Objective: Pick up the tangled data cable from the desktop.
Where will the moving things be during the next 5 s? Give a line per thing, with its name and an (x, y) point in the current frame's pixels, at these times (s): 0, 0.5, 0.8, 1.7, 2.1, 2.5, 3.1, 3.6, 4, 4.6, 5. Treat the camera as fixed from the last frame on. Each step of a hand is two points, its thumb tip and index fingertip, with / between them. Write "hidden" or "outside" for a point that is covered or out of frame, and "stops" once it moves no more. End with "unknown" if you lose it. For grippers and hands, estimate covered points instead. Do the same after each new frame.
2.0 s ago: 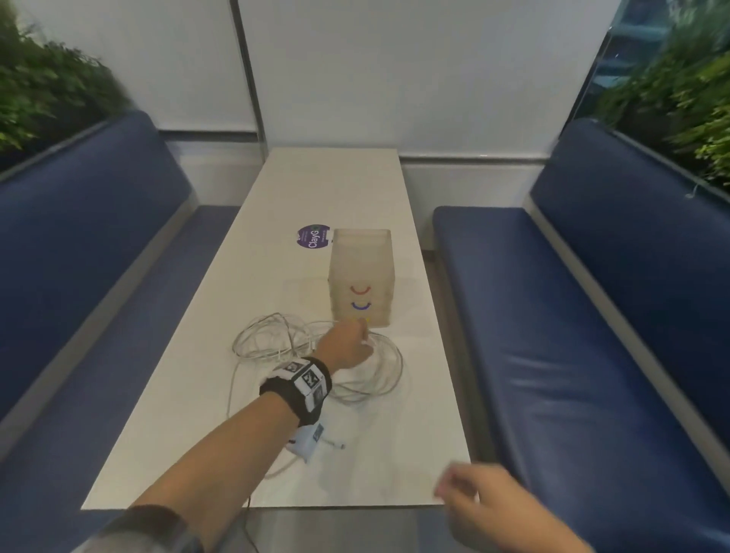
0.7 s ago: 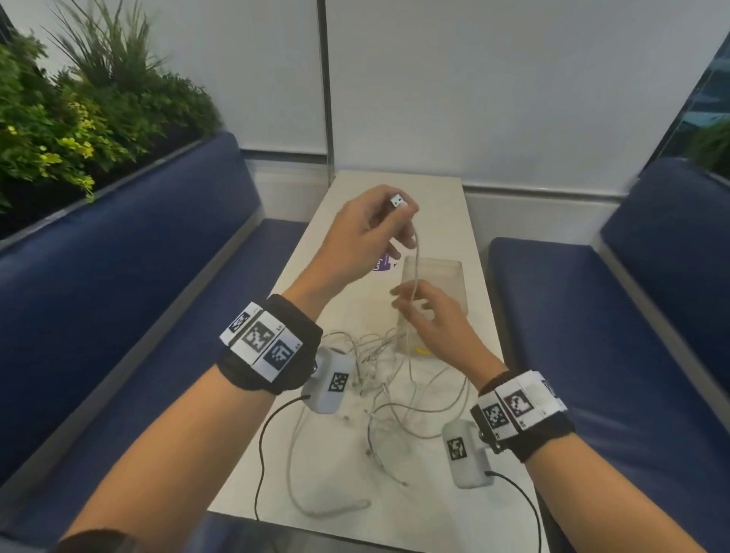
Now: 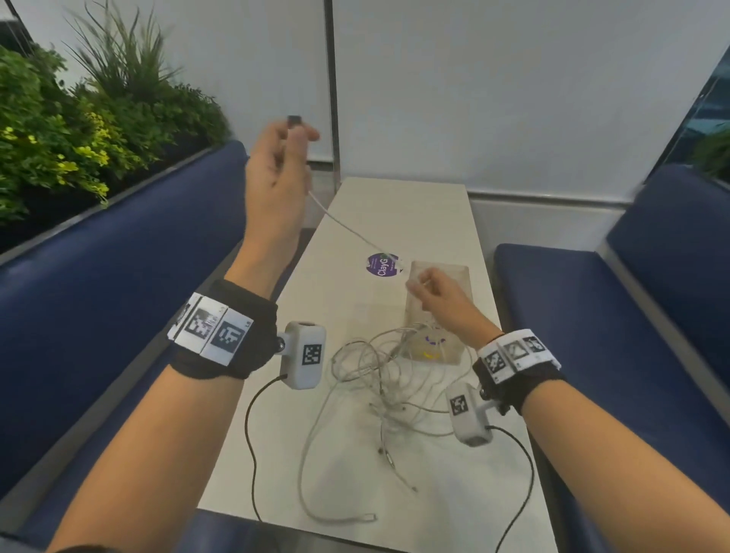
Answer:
tangled bunch of white data cables: (382, 371) (395, 366) (399, 353) (400, 357) (397, 355) (402, 373) (395, 357) (384, 358) (388, 364) (386, 374) (373, 371)
left hand: (301, 131)/(316, 137) (340, 191)/(347, 198) (383, 245)/(377, 255) (418, 296)/(408, 301) (388, 280)/(382, 272) (439, 324)/(430, 302) (414, 294)/(396, 297) (390, 313)/(385, 309) (388, 308)/(386, 291) (320, 189)/(332, 207) (331, 227)/(358, 265)
right hand: (410, 279)/(417, 292) (413, 270)/(414, 296) (424, 241)/(417, 267) (435, 236)/(448, 268) (457, 233)/(440, 258) (470, 225)/(455, 237) (466, 240)/(421, 252) (515, 206)/(492, 229) (512, 208)/(499, 236) (459, 388)/(462, 428) (381, 420)/(372, 415)

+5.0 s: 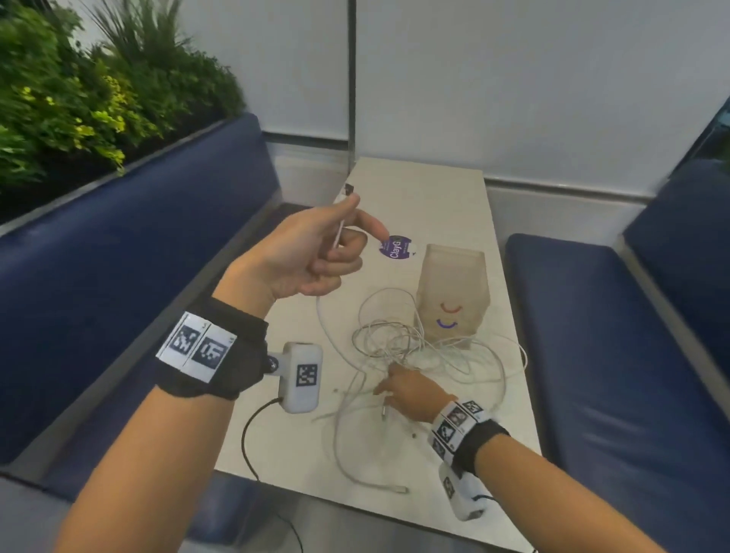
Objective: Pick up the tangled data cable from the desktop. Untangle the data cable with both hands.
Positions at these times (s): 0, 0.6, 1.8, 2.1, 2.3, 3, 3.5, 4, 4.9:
tangled bunch of white data cables: (394, 345) (384, 347) (417, 349) (415, 360) (417, 361) (408, 359) (405, 357) (416, 355) (415, 350)
left hand: (360, 199)/(384, 240) (314, 169)/(367, 206) (395, 178)/(413, 206) (318, 106)/(336, 133) (282, 80)/(307, 110) (335, 28)/(351, 31) (454, 213)/(440, 236) (445, 256)/(441, 277) (436, 205)/(443, 223)
right hand: (390, 397)/(381, 393) (392, 395)/(389, 396) (444, 259)/(433, 257) (473, 287)/(489, 309) (468, 292)/(480, 312) (426, 262)/(416, 277) (447, 233)/(427, 253) (435, 250)/(423, 238) (437, 248)/(434, 243)

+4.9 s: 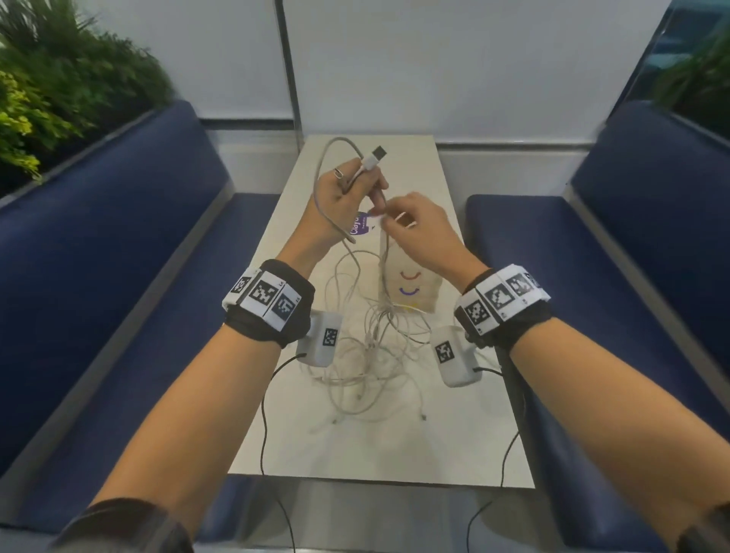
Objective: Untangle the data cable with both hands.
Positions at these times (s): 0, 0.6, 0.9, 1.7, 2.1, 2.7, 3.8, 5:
tangled bunch of white data cables: (374, 319) (369, 322) (375, 310) (366, 286) (362, 291) (371, 284) (374, 272) (380, 286)
left hand: (373, 171)/(383, 189) (342, 134)/(355, 153) (390, 240)/(374, 228) (316, 227)/(322, 222) (319, 223)/(325, 216) (327, 245)/(327, 228) (281, 246)/(281, 239) (263, 257)/(259, 255)
right hand: (382, 216)/(378, 211) (388, 227)/(389, 226) (387, 216)/(393, 224) (482, 197)/(475, 197) (405, 241)/(437, 255) (434, 203)/(441, 224) (466, 175)/(460, 188) (504, 243)/(509, 244)

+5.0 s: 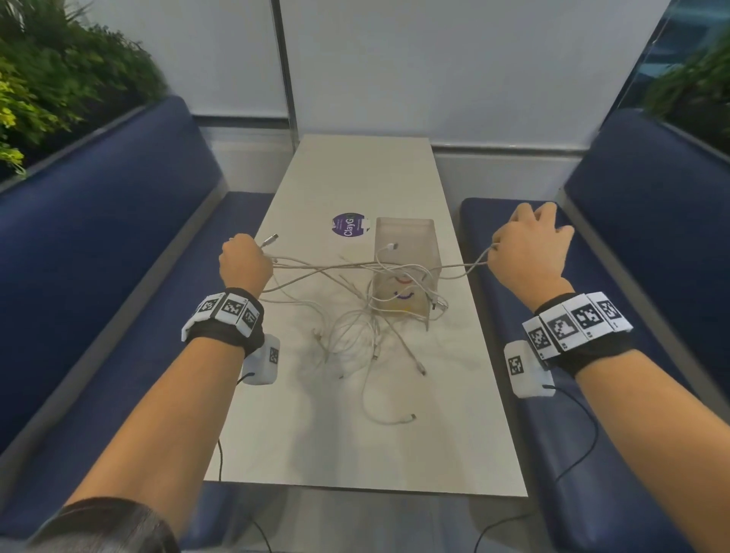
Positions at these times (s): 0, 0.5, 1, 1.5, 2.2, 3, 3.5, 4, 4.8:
tangled bunch of white data cables: (374, 291) (375, 304) (373, 317) (376, 334) (367, 337) (376, 337) (368, 328) (358, 325) (342, 339)
left hand: (255, 259)/(251, 257) (261, 257)/(256, 255) (247, 260)/(245, 261) (284, 258)/(295, 253) (301, 250)/(285, 253) outside/(213, 6) unknown
right hand: (500, 250)/(505, 251) (439, 230)/(457, 263) (449, 318)/(498, 317) (429, 316)/(453, 308) (409, 342)/(428, 332) (366, 205)/(374, 236) (374, 155)/(385, 174) (395, 182)/(389, 210) (469, 214)/(469, 245)

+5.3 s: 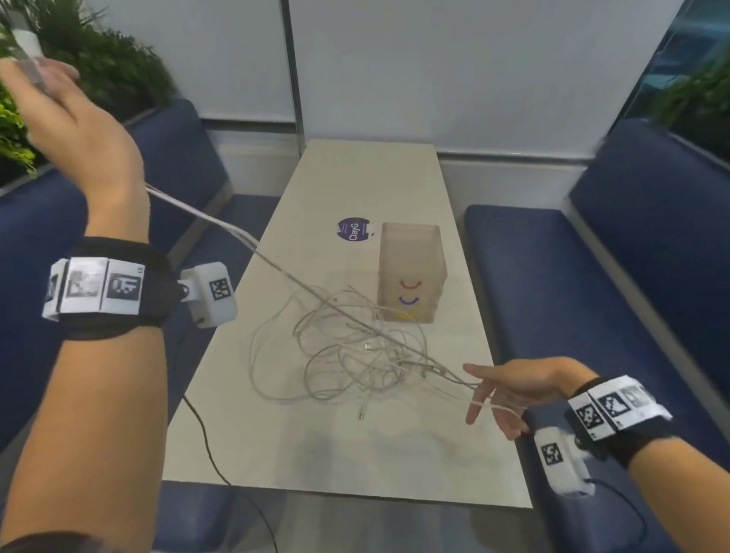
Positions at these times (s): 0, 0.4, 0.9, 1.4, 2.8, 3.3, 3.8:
tangled bunch of white data cables: (351, 346) (353, 348) (356, 351) (354, 348) (354, 359) (352, 356) (361, 357)

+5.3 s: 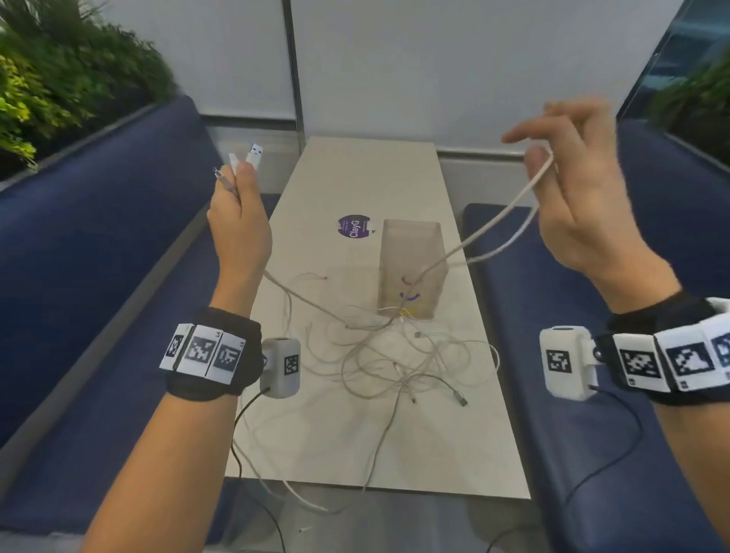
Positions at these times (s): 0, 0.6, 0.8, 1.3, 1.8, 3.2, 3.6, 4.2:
tangled bunch of white data cables: (382, 348) (379, 361) (377, 365) (368, 363) (378, 352) (340, 365) (319, 356) (330, 351)
left hand: (241, 163)/(251, 197) (237, 158)/(250, 185) (269, 169)/(277, 203) (351, 208)/(338, 236) (398, 241)/(388, 223) (216, 138)/(225, 130) (244, 173)/(250, 180) (324, 207)/(330, 231)
right hand: (538, 148)/(511, 140) (450, 309)/(456, 345) (439, 377)/(443, 382) (440, 349)/(432, 349) (394, 227)/(383, 235) (397, 323)/(387, 331) (380, 342)/(391, 323) (326, 251)/(330, 230)

